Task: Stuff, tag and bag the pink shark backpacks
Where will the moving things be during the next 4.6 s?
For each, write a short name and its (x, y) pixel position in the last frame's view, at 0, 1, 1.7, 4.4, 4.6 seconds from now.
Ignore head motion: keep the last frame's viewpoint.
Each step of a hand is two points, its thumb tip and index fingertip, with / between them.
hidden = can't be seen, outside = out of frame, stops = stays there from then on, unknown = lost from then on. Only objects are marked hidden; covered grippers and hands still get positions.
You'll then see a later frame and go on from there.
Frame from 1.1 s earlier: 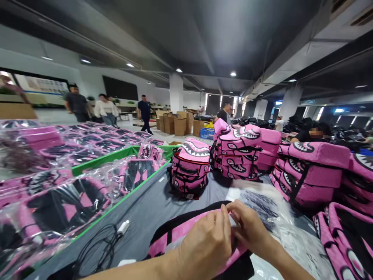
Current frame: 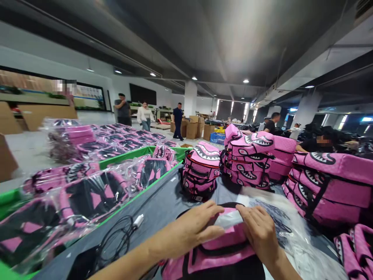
pink shark backpack: (213, 253) (214, 259) (210, 273) hidden (225, 264)
white paper handle wrap: (227, 220) (225, 224) (225, 273) hidden (227, 232)
left hand: (223, 235)/(224, 216) (204, 244)/(211, 244) (262, 215)/outside unknown
right hand: (244, 215)/(234, 206) (249, 214)/(239, 206) (262, 240)/(249, 224) (276, 225)/(272, 233) (257, 210)/(257, 219)

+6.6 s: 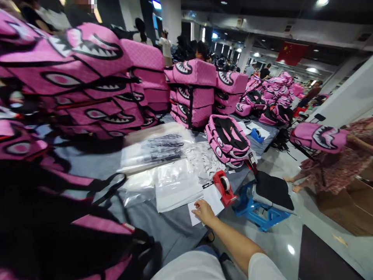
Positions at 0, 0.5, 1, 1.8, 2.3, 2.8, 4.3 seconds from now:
white tissue paper sheet: (201, 208) (209, 200) (182, 234) (151, 237) (112, 271) outside outside
right hand: (190, 214)/(192, 211) (190, 199)/(199, 208) (157, 224)/(166, 217) (127, 232)/(138, 229) outside outside unknown

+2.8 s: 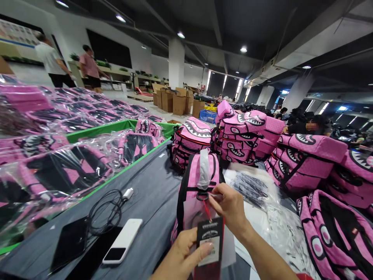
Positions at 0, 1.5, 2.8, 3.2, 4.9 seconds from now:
white tissue paper sheet: (224, 237) (212, 218) (198, 224) (203, 225) hidden
black hang tag: (209, 247) (195, 233) hidden hidden hidden
left hand: (214, 245)/(215, 247) (192, 187)/(189, 192) (188, 195)/(191, 199) (193, 203)/(199, 199) unknown
right hand: (212, 194)/(213, 199) (207, 188)/(214, 194) (201, 191)/(195, 192) (198, 190)/(189, 190) outside

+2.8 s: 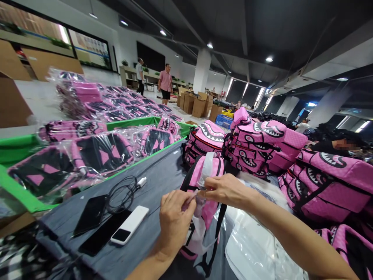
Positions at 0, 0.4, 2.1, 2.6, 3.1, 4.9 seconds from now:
white tissue paper sheet: (198, 229) (203, 232) hidden hidden (214, 231) (205, 258)
black hang tag: hidden hidden hidden hidden (199, 239) (187, 269)
left hand: (193, 196)/(195, 201) (197, 205)/(202, 203) unknown
right hand: (206, 195)/(200, 195) (203, 194)/(195, 191) outside outside (263, 242)/(258, 251) (199, 223)/(185, 216)

